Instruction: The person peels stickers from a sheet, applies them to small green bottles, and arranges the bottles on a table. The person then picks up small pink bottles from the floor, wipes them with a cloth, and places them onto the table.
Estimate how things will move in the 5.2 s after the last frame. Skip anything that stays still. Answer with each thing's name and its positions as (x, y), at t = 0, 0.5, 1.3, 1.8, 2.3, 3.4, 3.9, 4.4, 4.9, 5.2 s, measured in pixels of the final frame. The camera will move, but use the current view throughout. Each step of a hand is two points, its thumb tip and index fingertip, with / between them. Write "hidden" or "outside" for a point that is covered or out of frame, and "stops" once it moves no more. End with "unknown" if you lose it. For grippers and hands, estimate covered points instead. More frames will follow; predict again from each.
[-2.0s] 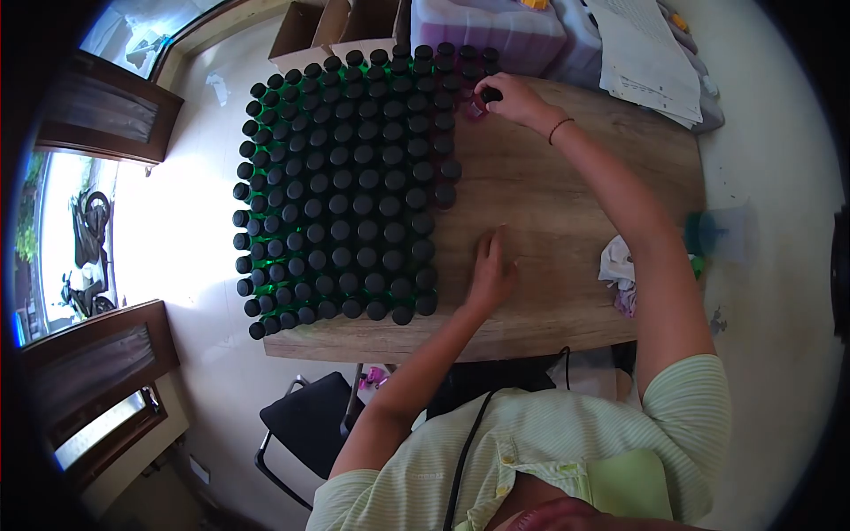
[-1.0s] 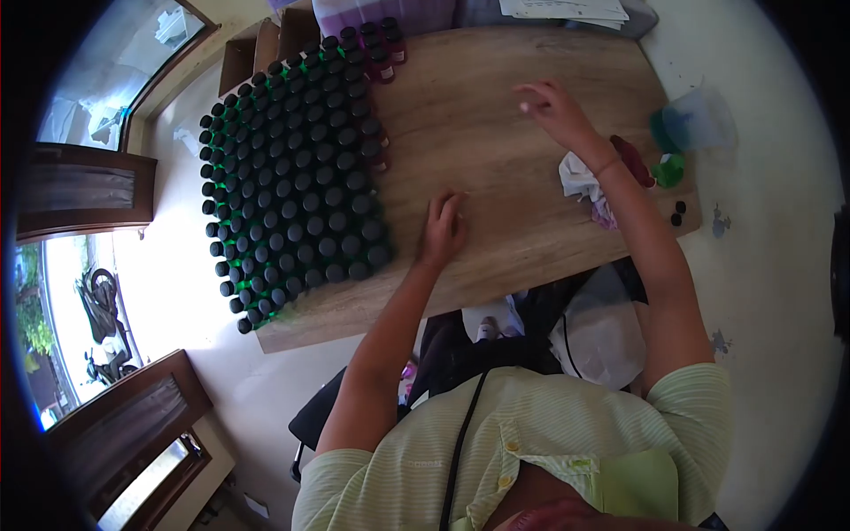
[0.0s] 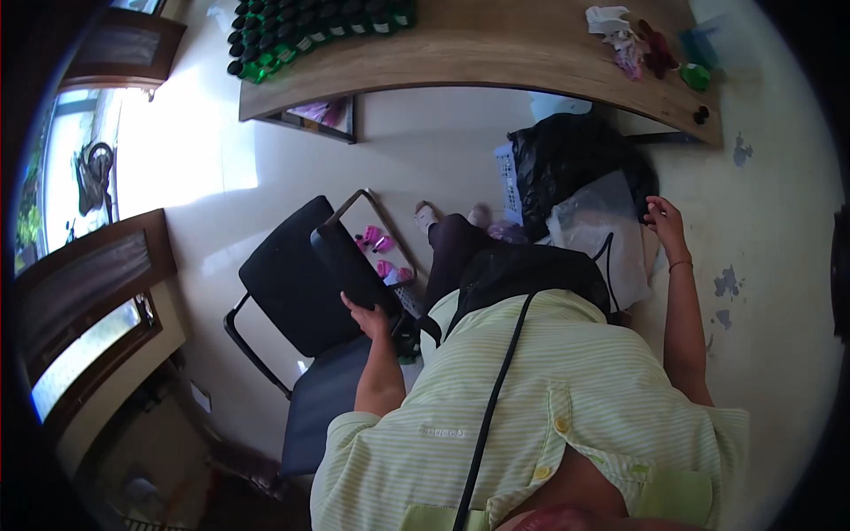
black chair with metal frame: (308, 295) (301, 309) (252, 310) (225, 272) (220, 290) (256, 290) stops
small pink bottle with black cap: (372, 235) (372, 235) (372, 235) (372, 235) (372, 235) (367, 249) (357, 218) (383, 168) (409, 175) (418, 168)
small pink bottle with black cap: (384, 244) (384, 244) (384, 244) (384, 244) (384, 244) (383, 230) (360, 220) (384, 164) (409, 170) (417, 163)
small pink bottle with black cap: hidden hidden (365, 245) (365, 245) (365, 245) (365, 245) (365, 245) (365, 245) (410, 247) (382, 264)
left hand: (380, 306)/(341, 294) (370, 312)/(336, 300) (257, 283)/(235, 283) (216, 216)/(205, 227) (223, 194)/(205, 190) (385, 241)/(369, 236) (349, 220)/(357, 221) (366, 201)/(364, 190) (407, 248)/(399, 241) (380, 258)/(375, 253)
right hand: (651, 203)/(646, 199) (592, 170)/(588, 166) (481, 163)/(479, 162) (457, 147)/(456, 141) (482, 40)/(490, 25) (419, 82)/(431, 60) (386, 104)/(400, 80) (368, 197)/(371, 184) (385, 194)/(388, 183) (394, 186)/(399, 172)

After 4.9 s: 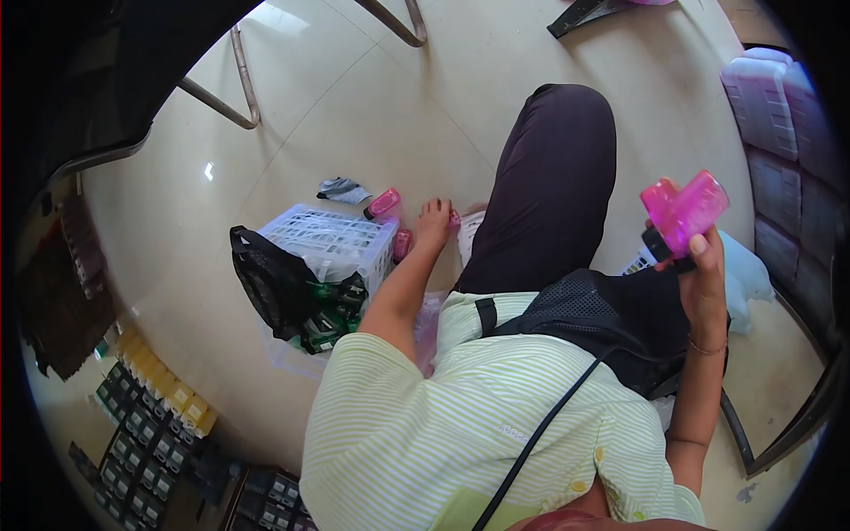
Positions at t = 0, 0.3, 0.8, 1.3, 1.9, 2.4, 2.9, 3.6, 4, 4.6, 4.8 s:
small pink bottle with black cap: (663, 206) (686, 226) (688, 239) (693, 238) (734, 205) hidden hidden hidden hidden hidden hidden
small pink bottle with black cap: (688, 215) (712, 234) (714, 248) (717, 246) (724, 235) hidden hidden hidden hidden hidden hidden
small pink bottle with black cap: (449, 219) (391, 199) (430, 198) (433, 266) (591, 113) hidden hidden hidden hidden hidden hidden
small pink bottle with black cap: (382, 204) (379, 191) (395, 186) (410, 242) (579, 161) hidden hidden hidden hidden hidden hidden
small pink bottle with black cap: (401, 246) (401, 246) (401, 246) (401, 246) (401, 246) (401, 246) (401, 246) (401, 246) (412, 225) (435, 182) (659, 58)
left hand: (447, 218)/(448, 198) (401, 191)/(402, 176) (425, 189)/(410, 194) (440, 258)/(421, 253) (578, 97)/(590, 83) unknown
right hand: (699, 234)/(672, 191) (722, 252)/(700, 209) (725, 263)/(703, 225) (728, 263)/(706, 223) (703, 261)/(734, 194) unknown

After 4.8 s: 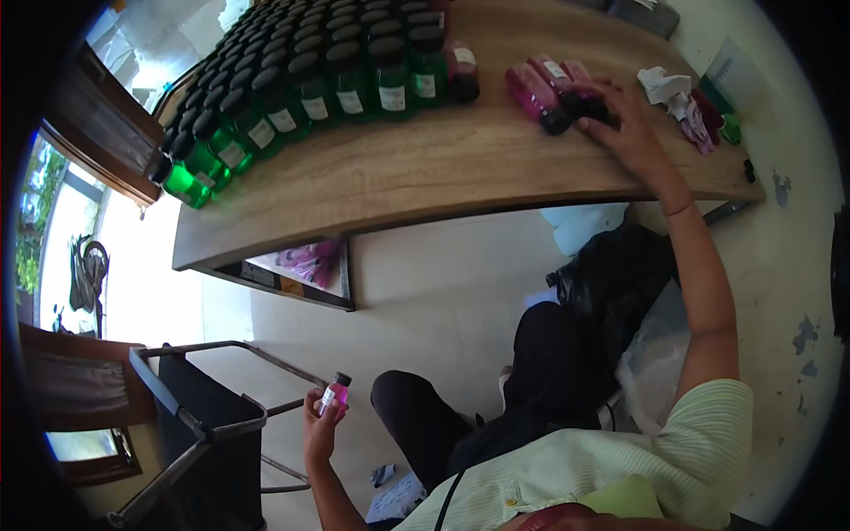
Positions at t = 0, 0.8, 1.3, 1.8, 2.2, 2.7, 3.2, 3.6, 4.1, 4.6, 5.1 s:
small pink bottle with black cap: (583, 84) outside outside stops
small pink bottle with black cap: (556, 82) (556, 82) (556, 82) (556, 82) (556, 82) (556, 82) (545, 56) outside outside stops
small pink bottle with black cap: (535, 98) (535, 98) (535, 98) (535, 98) (540, 98) (529, 119) (521, 93) (528, 83) (529, 29) (536, 10) outside
small pink bottle with black cap: (335, 396) (547, 15) (541, 23) outside outside outside stops
left hand: (338, 400)/(328, 393) outside/(532, 11) (571, 14)/(532, 18) outside (562, 57)/(534, 19) (569, 115)/(554, 64) (561, 99)/(547, 59) (562, 76)/(544, 43) (548, 4)/outside (543, 20)/(524, 4) (501, 63)/(489, 60)
right hand: (582, 125)/(581, 87) outside outside outside outside outside (559, 56)/(544, 26) outside outside outside outside

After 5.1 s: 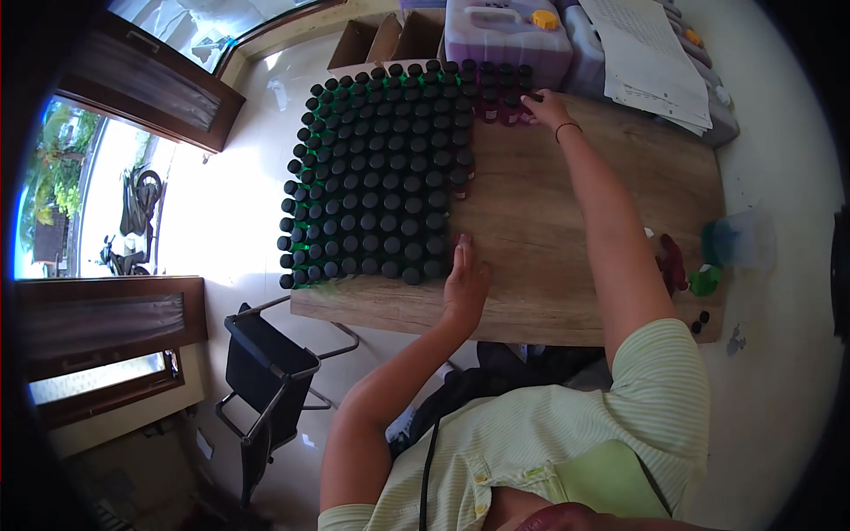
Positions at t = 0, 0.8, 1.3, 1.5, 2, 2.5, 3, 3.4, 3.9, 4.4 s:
small pink bottle with black cap: (465, 248) (494, 233) (507, 127) (506, 127) (504, 125) (501, 123) (494, 122) (494, 122) hidden hidden
left hand: (478, 273)/(475, 263) (500, 261)/(505, 251) (523, 223)/(529, 212) (521, 162)/(523, 154) (490, 117)/(496, 100) (507, 118)/(499, 105) (489, 117)/(489, 107) (487, 118)/(483, 97) (518, 267)/(532, 254) (535, 350)/(570, 344)
right hand: (519, 97)/(533, 96) (520, 171)/(518, 161) (502, 129)/(499, 117) (534, 149)/(530, 140) (567, 216)/(563, 209) (568, 236)/(563, 230) (569, 239)/(563, 233) (574, 249)/(570, 243) (631, 374)/(630, 365) (507, 451)/(504, 447)

